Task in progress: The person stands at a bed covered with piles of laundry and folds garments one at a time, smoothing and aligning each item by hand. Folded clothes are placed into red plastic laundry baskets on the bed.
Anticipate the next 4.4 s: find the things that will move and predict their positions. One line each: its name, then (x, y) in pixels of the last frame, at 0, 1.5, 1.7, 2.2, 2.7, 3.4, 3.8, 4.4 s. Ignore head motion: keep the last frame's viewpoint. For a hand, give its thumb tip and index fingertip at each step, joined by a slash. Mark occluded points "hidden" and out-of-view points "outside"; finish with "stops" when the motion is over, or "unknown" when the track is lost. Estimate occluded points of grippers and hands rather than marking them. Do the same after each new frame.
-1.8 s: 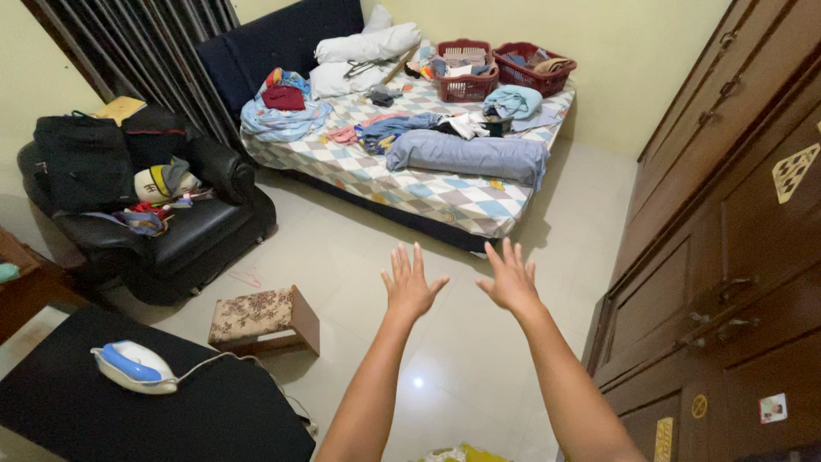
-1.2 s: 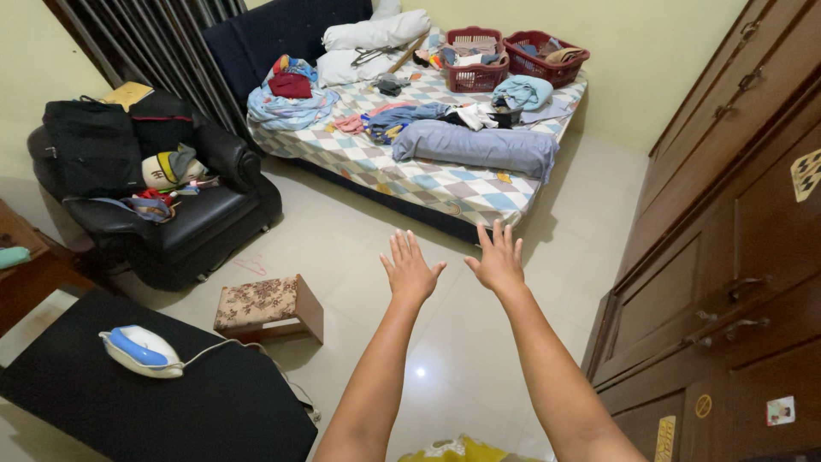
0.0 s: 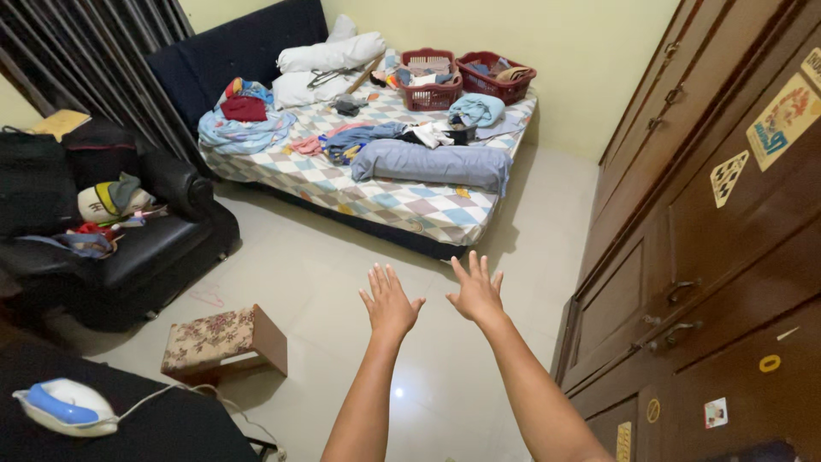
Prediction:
white printed T-shirt: (428, 133) (428, 133) (428, 133) (428, 133) (428, 133) (428, 133) (414, 125) (430, 111)
left hand: (423, 301)/(385, 265) (419, 192)/(406, 179) (425, 177)/(414, 168) (422, 146)/(413, 142) (405, 146)/(396, 146) (425, 125)/(412, 131) (429, 113)/(410, 124) (444, 107)/(441, 108)
right hand: (447, 297)/(454, 257) (452, 197)/(458, 178) (459, 181)/(465, 165) (453, 143)/(455, 130) (453, 141)/(453, 132) (454, 140)/(456, 135) (480, 138)/(481, 134) (527, 131)/(524, 129)

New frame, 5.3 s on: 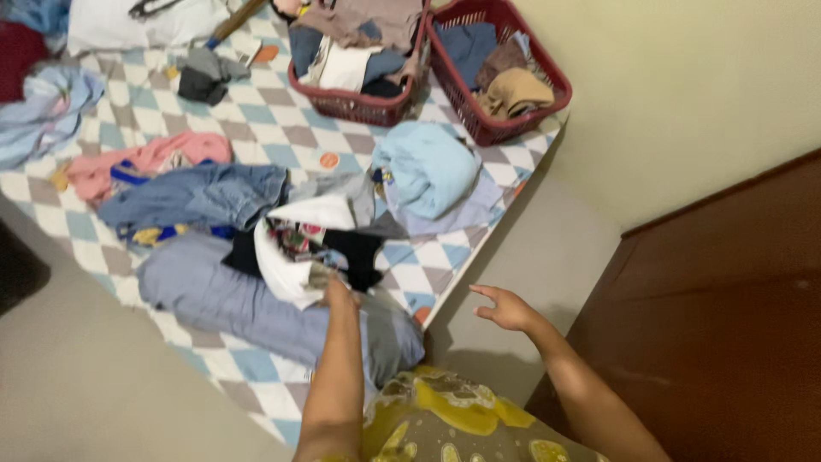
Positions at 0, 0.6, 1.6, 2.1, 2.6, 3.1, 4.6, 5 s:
tan folded garment: (516, 92) (516, 92) (502, 92) (506, 77) (451, 112) (437, 124) (458, 109) (457, 106)
brown floral cloth: (503, 60) (503, 60) (503, 60) (503, 60) (503, 60) (503, 60) (512, 82) (495, 85)
light blue folded cloth: hidden (522, 16) (522, 16) (522, 16) (522, 16) (522, 16) (532, 18) outside
black and cream patterned cloth: hidden hidden (551, 5) (551, 5) (551, 5) (551, 5) (542, 27) outside
lavender folded cloth: hidden hidden hidden hidden (522, 65) (522, 65) (506, 91) hidden
left hand: (333, 270)/(335, 280) (426, 177)/(413, 187) (481, 105)/(473, 109) (477, 103)/(469, 110) (444, 102)/(469, 97) (434, 112)/(443, 110) (486, 86)/(458, 72) (495, 68)/(471, 79)
right hand: (476, 312)/(473, 286) (527, 193)/(523, 179) (522, 57)/(518, 68) (521, 63)/(517, 63) (491, 99)/(474, 96) (519, 90)/(508, 93) (517, 65)/(530, 74) (511, 55)/(506, 67)

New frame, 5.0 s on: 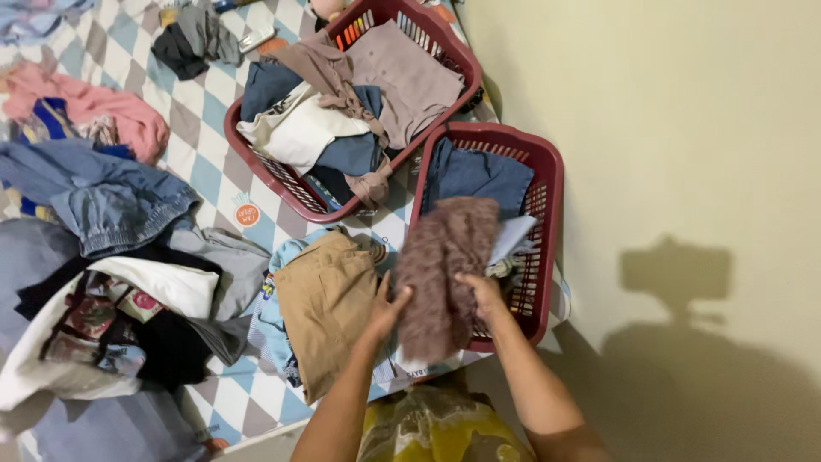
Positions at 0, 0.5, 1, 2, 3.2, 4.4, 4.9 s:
brown floral cloth: (443, 276) (317, 334) (312, 312) (296, 319) stops
small white folded cloth: hidden (433, 268) (446, 258) (318, 282) stops
folded blue jeans: (477, 177) (477, 177) (477, 177) (477, 177) (482, 193) (480, 204) (491, 196)
light blue folded cloth: (512, 237) (366, 263) hidden hidden hidden hidden hidden
black and cream patterned cloth: (500, 267) (388, 285) (342, 253) stops
left hand: (408, 291)/(387, 274) (297, 327)/(307, 316) (273, 322)/(225, 327) (356, 260)/(361, 252) (429, 240)/(429, 234) (445, 213)/(444, 222) (455, 222)/(448, 213)
right hand: (458, 276)/(454, 277) (360, 334)/(375, 314) (463, 271)/(470, 257) (463, 255)/(460, 251) (502, 217)/(495, 224) (509, 234)/(491, 255) (527, 221)/(522, 212)

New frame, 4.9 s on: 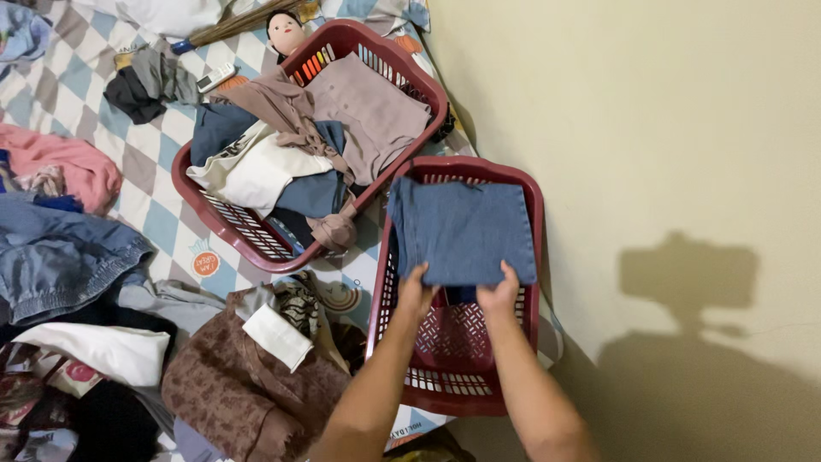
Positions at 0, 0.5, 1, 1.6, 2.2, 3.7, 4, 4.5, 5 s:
brown floral cloth: (250, 385) (250, 385) (250, 385) (250, 385) (250, 385) (244, 402) (254, 400) (169, 456) outside
small white folded cloth: (277, 336) (277, 336) (277, 336) (277, 336) (281, 315) (340, 284) stops
folded blue jeans: (464, 232) (455, 262) (463, 239) (457, 254) (448, 256) stops
lavender folded cloth: (192, 441) (192, 441) (192, 441) (192, 441) (192, 441) (200, 407) (198, 404) outside (159, 404)
left hand: (426, 263)/(420, 253) (409, 276)/(419, 285) (424, 234)/(422, 228) (407, 275)/(396, 279) (298, 341)/(295, 329) (249, 429)/(232, 397) (212, 428)/(147, 419) (104, 435)/(167, 403) outside/(182, 420)
right hand: (504, 260)/(499, 249) (496, 279)/(482, 292) (515, 254)/(502, 255) (479, 288)/(473, 304) (377, 316)/(372, 307) (209, 406)/(231, 363) (239, 358)/(250, 351) outside outside/(151, 437)

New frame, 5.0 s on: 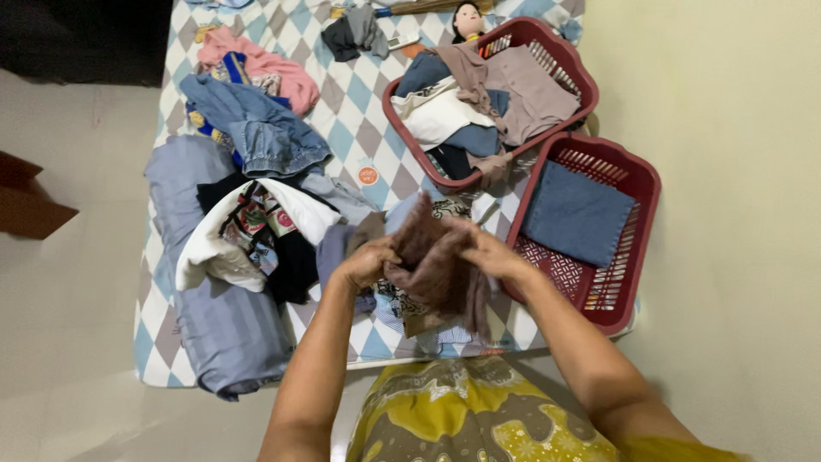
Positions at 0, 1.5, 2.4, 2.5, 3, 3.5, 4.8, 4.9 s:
brown floral cloth: (434, 263) (586, 221) (564, 236) (569, 223) (572, 193) (586, 196) stops
light blue folded cloth: hidden (415, 219) (415, 219) (415, 219) (415, 219) (399, 224) (386, 238) (388, 238)
black and cream patterned cloth: (408, 303) (408, 303) (408, 303) (408, 303) (408, 303) (408, 303) (451, 254) (450, 251)
left hand: (397, 259)/(412, 238) (496, 138)/(528, 152) (534, 189)/(516, 191) (542, 175)/(531, 176) (530, 185)/(515, 167) (418, 243)/(387, 235) (404, 267)/(378, 240) (396, 263)/(378, 238)
right hand: (459, 252)/(441, 216) (763, 204)/(698, 195) (648, 224)/(639, 219) (648, 209)/(641, 202) (619, 209)/(624, 199) (501, 225)/(496, 215) (475, 269)/(453, 252) (469, 263)/(453, 247)

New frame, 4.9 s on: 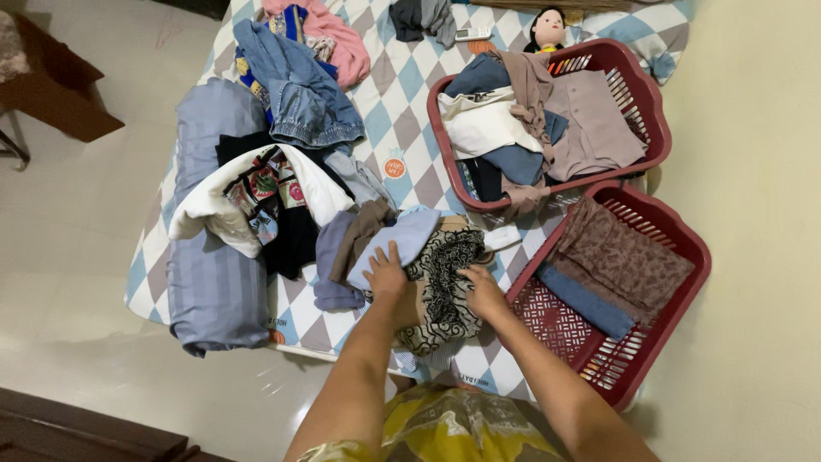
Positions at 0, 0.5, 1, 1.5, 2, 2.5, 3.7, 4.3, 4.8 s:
light blue folded cloth: (398, 244) (412, 229) (417, 251) (410, 280) (520, 273) (623, 271) (613, 254) (619, 249) (619, 249)
black and cream patterned cloth: (444, 290) (478, 284) (478, 284) (478, 284) (478, 284) (478, 284) (478, 284) (478, 284) (450, 246)
left hand: (399, 270)/(388, 239) (396, 249)/(403, 223) (421, 279)/(409, 258) (384, 242)/(418, 239) (490, 241)/(527, 243) (550, 214)/(587, 225) (582, 242)/(596, 222) (520, 242)/(523, 225) (452, 286)/(450, 275)
right hand: (472, 293)/(460, 272) (451, 261)/(450, 253) (432, 253)/(431, 235) (416, 278)/(402, 253) (563, 297)/(556, 274) (660, 302)/(656, 289) (613, 283)/(638, 250) (570, 279)/(591, 254) (478, 270)/(475, 227)

